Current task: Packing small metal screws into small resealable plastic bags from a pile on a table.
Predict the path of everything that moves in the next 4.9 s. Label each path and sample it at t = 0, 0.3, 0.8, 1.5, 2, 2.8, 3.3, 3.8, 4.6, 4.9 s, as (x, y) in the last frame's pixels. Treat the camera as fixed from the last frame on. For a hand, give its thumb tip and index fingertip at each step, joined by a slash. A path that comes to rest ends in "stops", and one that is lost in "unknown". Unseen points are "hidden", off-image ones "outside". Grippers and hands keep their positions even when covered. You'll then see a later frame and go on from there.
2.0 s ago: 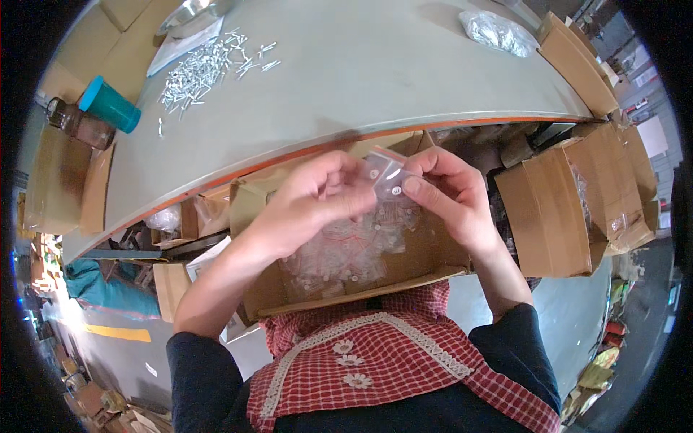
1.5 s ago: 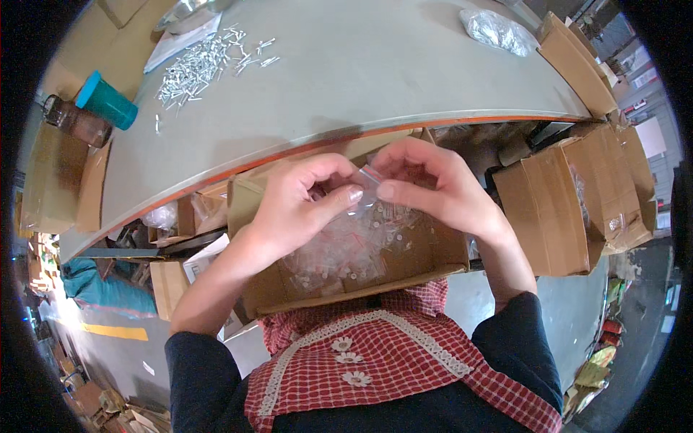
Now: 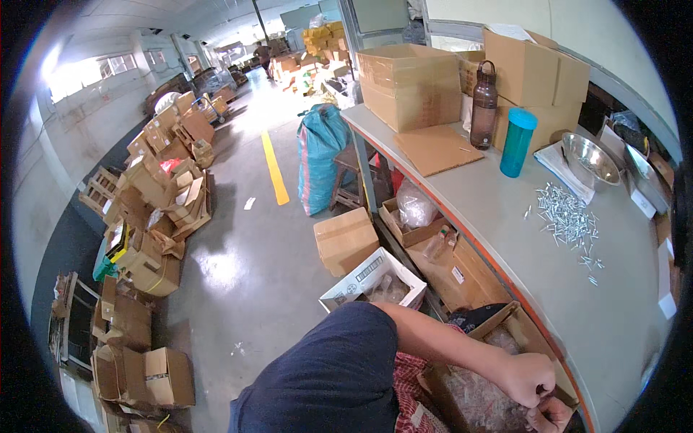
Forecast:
small clear zip bag: (541, 396) (544, 400) (543, 406) (564, 361) (576, 325) (564, 275) (565, 274) (564, 269) (559, 272) (561, 260)
few small silver screws: (593, 273) (593, 273) (593, 273) (593, 273) (593, 273) (593, 272) (575, 267) (564, 269) (559, 272) (560, 262)
left hand: (529, 403)/(531, 399) (529, 408)/(533, 401) (529, 405)/(533, 399) (555, 388)/(583, 370) (568, 337)/(588, 315) (574, 291)/(565, 277) (577, 296)/(562, 280) (578, 232)/(562, 282) (572, 220)/(566, 274) (564, 205)/(572, 265)
right hand: (533, 405)/(535, 415) (536, 406)/(535, 416) (545, 405)/(547, 404) (571, 384)/(567, 390) (578, 344)/(585, 333) (591, 291)/(591, 288) (581, 273)/(583, 266) (588, 258)/(583, 261) (567, 267)/(569, 261) (566, 256)/(566, 250)

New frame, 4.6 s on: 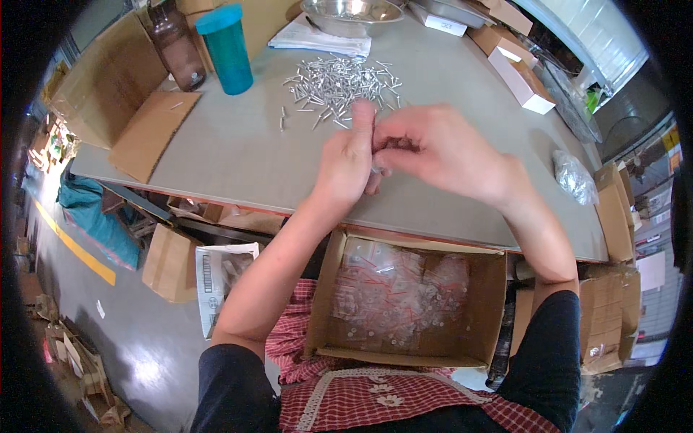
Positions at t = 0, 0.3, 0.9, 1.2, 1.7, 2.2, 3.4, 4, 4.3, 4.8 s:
small clear zip bag: (378, 168) (369, 156) (402, 171) (444, 168) (446, 186) (449, 194) (502, 304) hidden hidden hidden
few small silver screws: (378, 169) (369, 158) (399, 174) (438, 174) (445, 196) (445, 199) (496, 308) hidden hidden hidden
left hand: (354, 97)/(389, 157) (329, 87)/(390, 144) (380, 106)/(425, 160) (440, 179)/(439, 177) (432, 179)/(431, 172) (440, 190)/(441, 182) (510, 284)/(504, 285) (441, 291)/(440, 276) (425, 285)/(424, 279) (456, 296)/(460, 284)
right hand: (385, 161)/(384, 150) (375, 151)/(369, 140) (421, 173)/(423, 164) (473, 165)/(477, 162) (470, 175)/(471, 163) (464, 195)/(464, 193) (517, 297)/(518, 289) (573, 314)/(572, 307) (530, 304)/(533, 294) (477, 295)/(480, 277)

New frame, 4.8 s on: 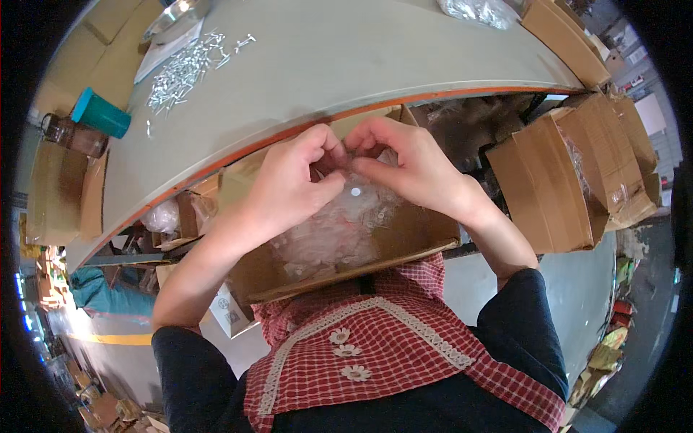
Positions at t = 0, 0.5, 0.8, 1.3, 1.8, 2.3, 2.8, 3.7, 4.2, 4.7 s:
small clear zip bag: (353, 182) (336, 166) (342, 157) (347, 168) (332, 166) (329, 158) (338, 163) (343, 152) (331, 133) (289, 115)
left hand: (339, 177)/(336, 162) (325, 153)/(321, 130) (340, 159)/(329, 157) (338, 164)/(333, 170) (328, 156)/(325, 161) (324, 161)/(325, 160) (324, 166)/(318, 165) (339, 164)/(331, 124) (314, 131)/(326, 126) (250, 89)/(237, 87)
right hand: (361, 164)/(355, 142) (347, 175)/(354, 172) (343, 177)/(350, 176) (344, 184)/(349, 172) (341, 166)/(336, 148) (345, 167)/(339, 148) (350, 167)/(351, 153) (352, 146)/(348, 132) (338, 139)/(336, 127) (249, 92)/(234, 95)

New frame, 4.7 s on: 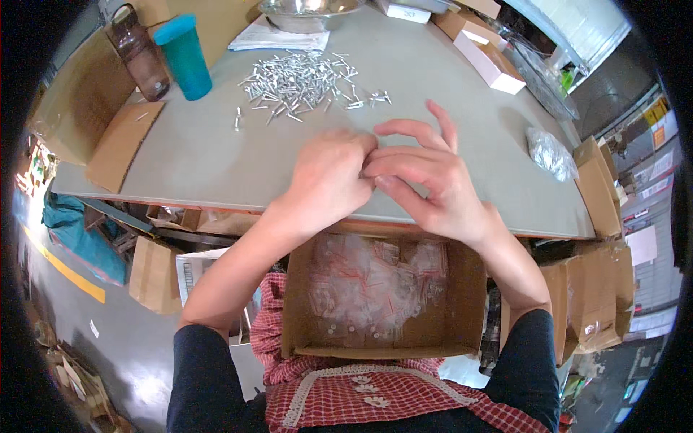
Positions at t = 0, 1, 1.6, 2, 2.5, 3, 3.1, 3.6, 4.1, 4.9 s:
small clear zip bag: (419, 214) (361, 152) (367, 162) (409, 170) (422, 203) (435, 222) (437, 230) (451, 273) (579, 283) hidden
few small silver screws: (379, 99) (361, 131) (363, 162) (409, 176) (422, 213) (432, 231) (433, 241) (444, 279) hidden hidden
left hand: (385, 161)/(370, 149) (387, 163)/(360, 164) (399, 181)/(384, 177) (409, 183)/(420, 171) (421, 217)/(436, 204) (427, 216)/(424, 203) (436, 220)/(429, 213) (457, 247)/(452, 252) (412, 268)/(410, 253) (415, 285)/(402, 284)
right hand: (396, 172)/(384, 167) (371, 135)/(363, 127) (398, 161)/(387, 152) (432, 145)/(418, 145) (441, 191)/(442, 180) (454, 212)/(456, 205) (455, 221)/(455, 215) (470, 257)/(460, 256) (567, 285)/(561, 281) (441, 277)/(440, 265)

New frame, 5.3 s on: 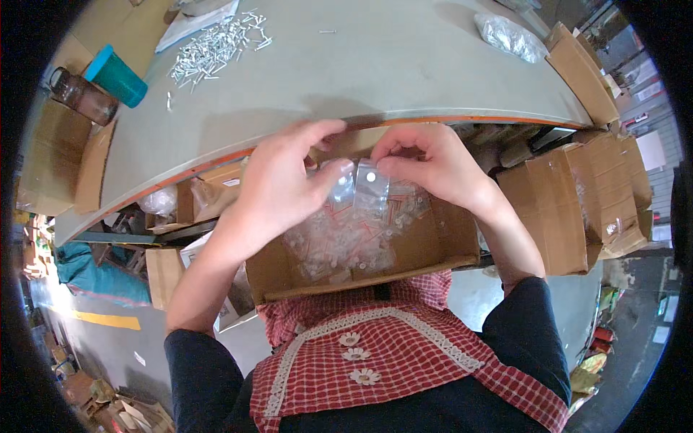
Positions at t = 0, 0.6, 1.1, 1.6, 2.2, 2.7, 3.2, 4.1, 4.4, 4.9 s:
small clear zip bag: (371, 185) (367, 180) (378, 174) (373, 173) (372, 168) (374, 168) (381, 179) (378, 179) (377, 176) (381, 170)
left hand: (345, 158)/(341, 144) (355, 167)/(351, 158) (372, 182)/(367, 183) (365, 177)/(363, 175) (359, 169)/(357, 162) (366, 169)/(358, 160) (373, 177)/(365, 170) (368, 183)/(358, 176) (373, 178)/(366, 174) (366, 184)/(358, 175)
right hand: (384, 171)/(380, 163) (378, 195)/(389, 190) (382, 198)/(395, 199) (382, 189)/(391, 183) (387, 177)/(388, 159) (390, 178)/(389, 164) (395, 183)/(396, 172) (393, 187)/(393, 174) (389, 183)/(390, 171) (393, 177)/(399, 161)

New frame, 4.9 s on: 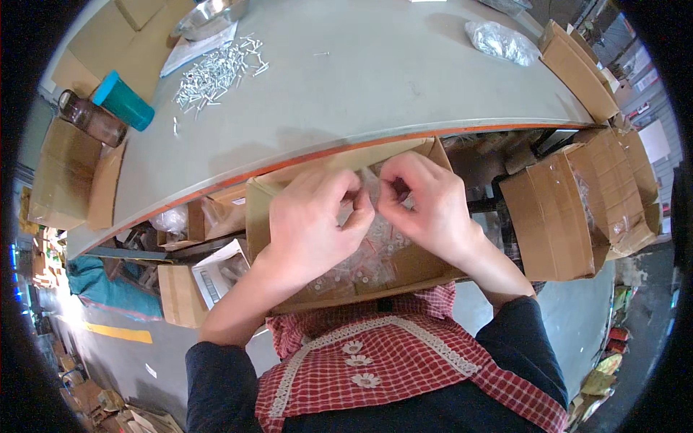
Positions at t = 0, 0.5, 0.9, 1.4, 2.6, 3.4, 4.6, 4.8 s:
small clear zip bag: (371, 187) (376, 187) (379, 178) (267, 101) (254, 111) (254, 115) (264, 90) (290, 111)
few small silver screws: hidden (260, 68) (260, 68) (260, 68) (272, 68) (263, 116) (294, 121) (301, 122)
left hand: (358, 201)/(349, 194) (372, 203)/(361, 170) (360, 172)/(364, 163) (287, 107)/(270, 104) (278, 104)/(255, 104) (285, 105)/(257, 94) (273, 98)/(261, 81) (283, 101)/(283, 104)
right hand: (384, 193)/(389, 177) (395, 188)/(390, 177) (387, 163)/(382, 156) (274, 91)/(266, 87) (270, 72)/(271, 72) (290, 49)/(289, 42) (280, 84)/(275, 75) (297, 101)/(299, 92)

